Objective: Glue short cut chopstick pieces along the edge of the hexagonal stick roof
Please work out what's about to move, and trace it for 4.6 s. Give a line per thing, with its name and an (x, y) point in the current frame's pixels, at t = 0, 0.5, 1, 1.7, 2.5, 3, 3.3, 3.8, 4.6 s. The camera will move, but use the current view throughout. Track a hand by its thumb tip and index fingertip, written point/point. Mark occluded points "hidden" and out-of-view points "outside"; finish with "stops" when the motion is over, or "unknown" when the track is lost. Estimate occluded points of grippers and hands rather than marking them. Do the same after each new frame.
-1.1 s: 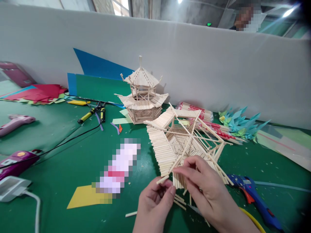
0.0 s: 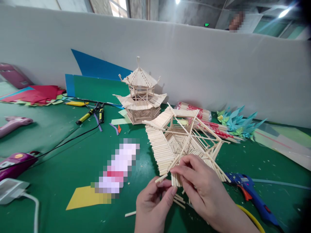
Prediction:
left hand: (177, 187)/(173, 186) (175, 188)/(174, 187) (175, 189)/(174, 187) (176, 189)/(174, 186) (177, 188)/(174, 184) (178, 187)/(172, 180) (177, 187)/(172, 180) stops

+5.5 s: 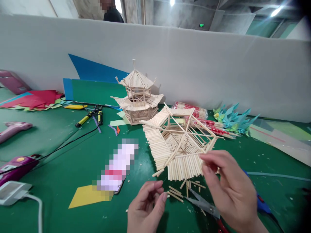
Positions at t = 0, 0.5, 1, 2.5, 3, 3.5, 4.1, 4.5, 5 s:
long wooden chopstick: (127, 211) (127, 211) (127, 211) hidden (161, 200) (162, 198) (166, 199) stops
right hand: (206, 172)/(201, 162) (209, 223)/(210, 219) outside/(211, 224) (171, 197)/(163, 202) (178, 187)/(170, 190) (180, 182)/(179, 196) (182, 181)/(182, 199) (182, 181)/(183, 197) (181, 180)/(182, 195)

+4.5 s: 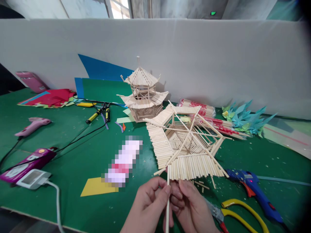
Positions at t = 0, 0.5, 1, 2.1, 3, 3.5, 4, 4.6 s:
left hand: (174, 183)/(174, 197) (174, 180)/(174, 193) (173, 179)/(172, 188) (173, 176)/(174, 189) (171, 177)/(171, 185) (171, 179)/(171, 184) (172, 179)/(171, 185) (174, 179)/(171, 183)
right hand: (182, 182)/(183, 197) (182, 181)/(182, 195) (181, 181)/(179, 196) (181, 181)/(179, 195) (173, 205)/(170, 220) unknown

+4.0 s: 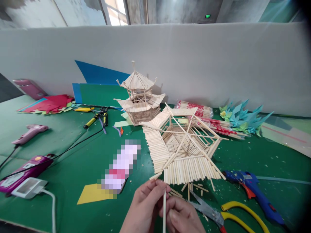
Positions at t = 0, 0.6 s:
right hand: (171, 211)/(163, 218) (173, 204)/(168, 211)

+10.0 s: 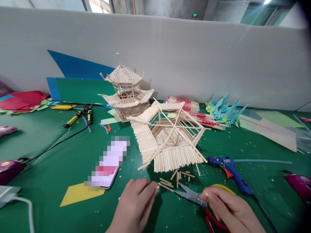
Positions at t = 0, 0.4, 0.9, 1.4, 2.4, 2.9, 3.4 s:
short cut chopstick piece: hidden (178, 187) (173, 189) (171, 190) (173, 191) (167, 193) (173, 184)
scissors with yellow and red handles: (202, 201) (202, 201) (202, 201) (202, 201) (202, 201) (211, 206) hidden
left hand: (153, 192)/(159, 190) (151, 173)/(153, 176) (169, 196)/(173, 197) (173, 188)/(174, 194) (175, 188)/(177, 194) (172, 191)/(170, 193) (175, 184)/(178, 186)

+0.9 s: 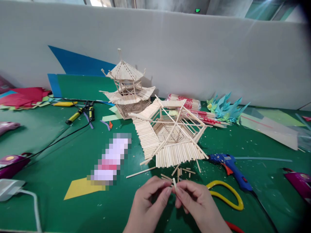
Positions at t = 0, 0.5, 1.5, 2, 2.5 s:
scissors with yellow and red handles: (216, 193) (216, 193) (216, 193) (212, 202) hidden
left hand: (170, 190)/(174, 191) (175, 182)/(175, 188) (176, 182)/(178, 188) (174, 185)/(172, 186) (176, 178)/(179, 180)
right hand: (175, 188)/(174, 201) (178, 191)/(174, 199) (206, 191)/(204, 184) (225, 201)/(218, 193) unknown

